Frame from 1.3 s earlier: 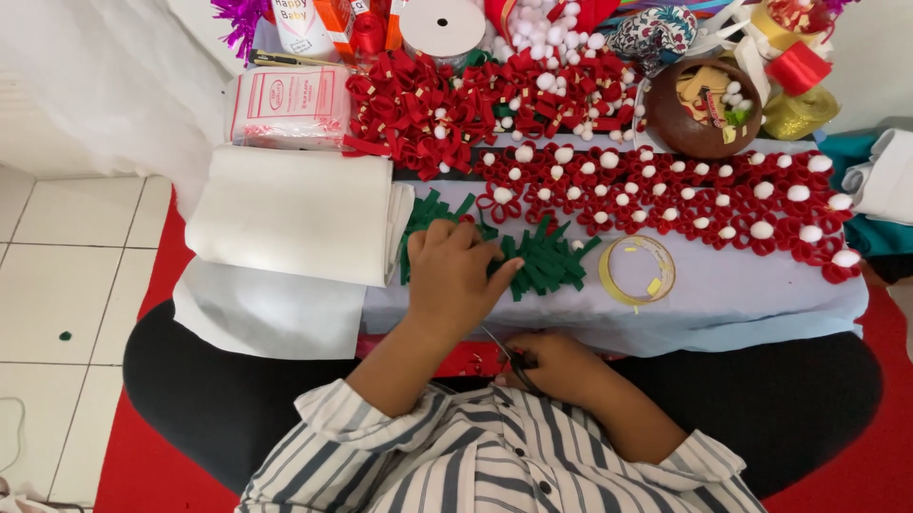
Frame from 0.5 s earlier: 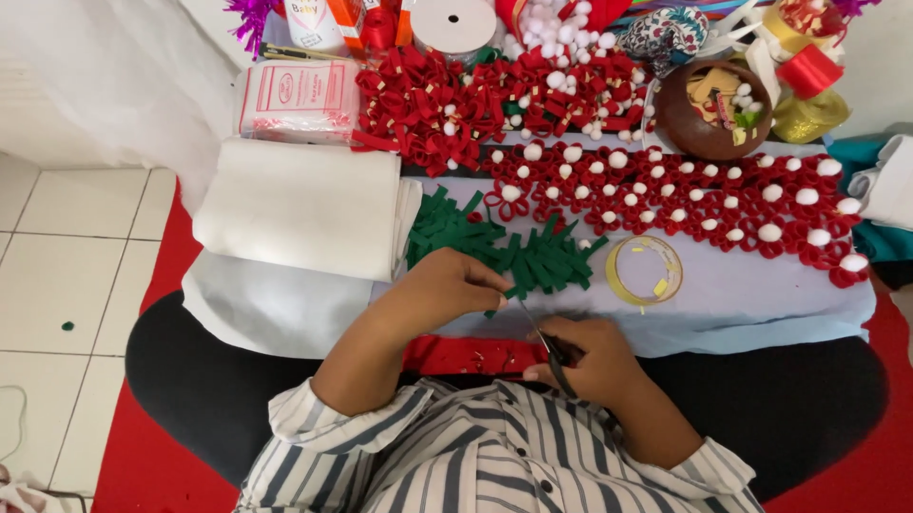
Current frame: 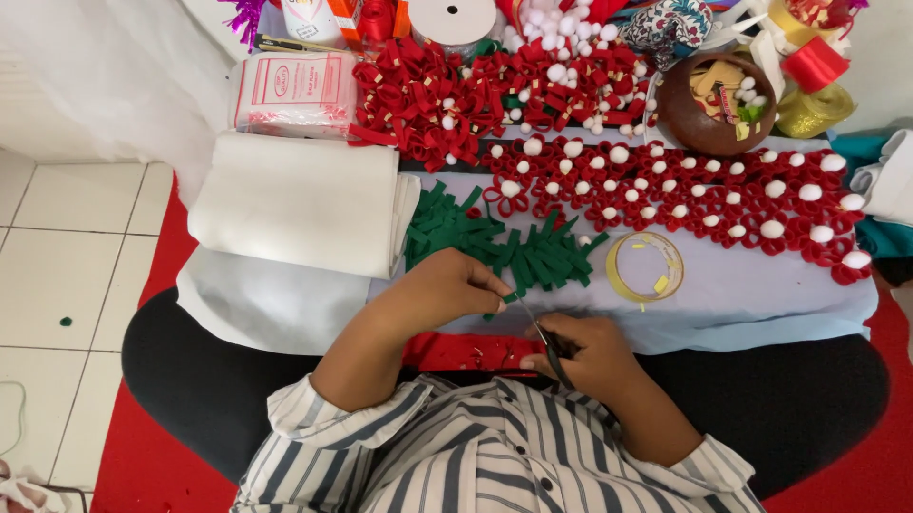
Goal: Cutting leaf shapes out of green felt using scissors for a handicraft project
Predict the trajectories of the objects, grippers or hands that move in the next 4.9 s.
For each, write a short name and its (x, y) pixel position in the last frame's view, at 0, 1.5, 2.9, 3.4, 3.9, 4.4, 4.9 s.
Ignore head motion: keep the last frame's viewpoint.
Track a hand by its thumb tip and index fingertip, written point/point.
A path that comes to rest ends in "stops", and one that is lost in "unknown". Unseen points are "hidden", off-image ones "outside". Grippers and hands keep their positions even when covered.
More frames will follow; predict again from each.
black-handled scissors: (542, 335) (541, 339) (554, 321) (562, 315) (582, 305) (598, 299) (614, 298)
small green felt strip: (511, 296) (498, 310) (493, 315) (492, 318) (504, 269) (510, 251) hidden
left hand: (497, 304)/(503, 294) (482, 319)/(499, 296) (478, 318)/(494, 267) (478, 323)/(493, 307) (511, 272)/(540, 260) (524, 270)/(528, 222) (519, 261)/(531, 234)
right hand: (524, 359)/(530, 333) (520, 364)/(525, 339) (528, 339)/(536, 319) (534, 329)/(540, 311) (550, 317)/(557, 302) (568, 304)/(574, 293) (579, 300)/(588, 291)

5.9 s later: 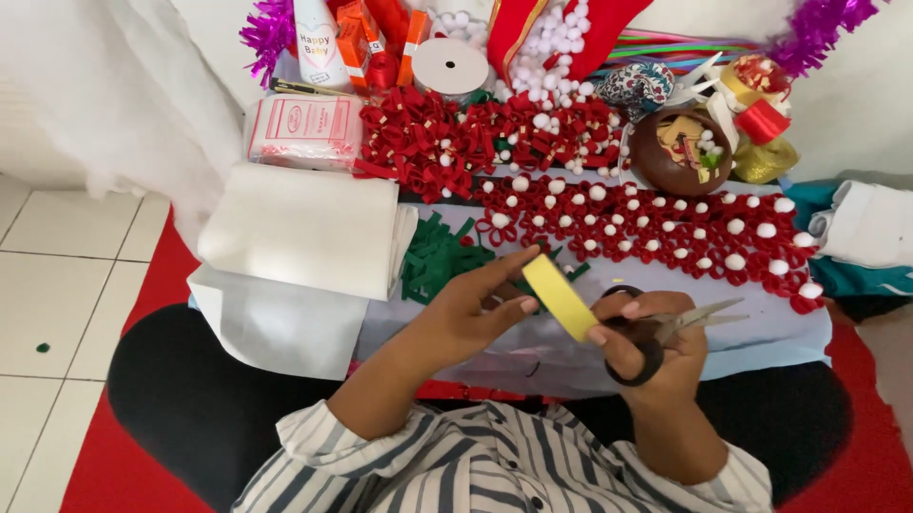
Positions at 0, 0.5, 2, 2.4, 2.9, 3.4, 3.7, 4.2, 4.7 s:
black-handled scissors: (660, 329) (602, 320) (581, 357) (575, 350) (577, 341) (580, 328) (585, 321) (600, 310) (593, 309)
roll of yellow tape: (561, 298) (532, 303) (552, 298) (535, 292) (534, 289) (540, 279) (548, 273) (563, 267) (550, 272)
left hand: (529, 310)/(539, 253) (518, 288)/(538, 266) (534, 297)/(535, 287) (505, 275)/(505, 269) (508, 276)/(508, 269) (515, 281)/(516, 274) (520, 290)/(524, 280) (550, 319)/(555, 311) (539, 312)/(542, 303)
right hand: (596, 339)/(638, 313) (557, 337)/(576, 305) (542, 344)/(562, 328) (540, 342)/(548, 321) (541, 343)/(561, 322) (542, 329)/(561, 311) (548, 318)/(568, 303) (567, 308)/(589, 290) (561, 311)/(582, 289)

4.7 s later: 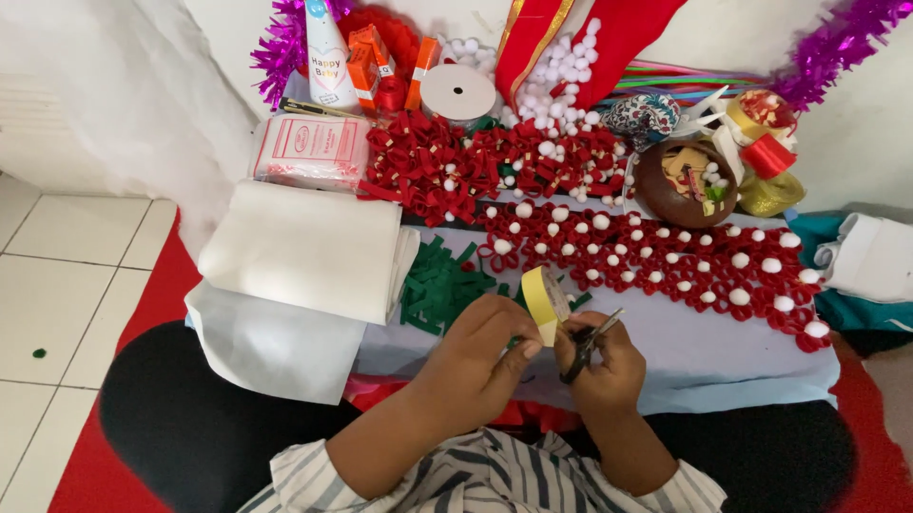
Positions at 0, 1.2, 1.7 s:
black-handled scissors: (589, 338) (524, 257) (447, 70)
roll of yellow tape: (545, 301) (467, 393) (485, 370)
left hand: (532, 346)/(536, 338) (488, 399)/(516, 373) (493, 377)/(523, 345)
right hand: (556, 339)/(578, 317) (500, 251)/(510, 220) (426, 115)/(460, 52)

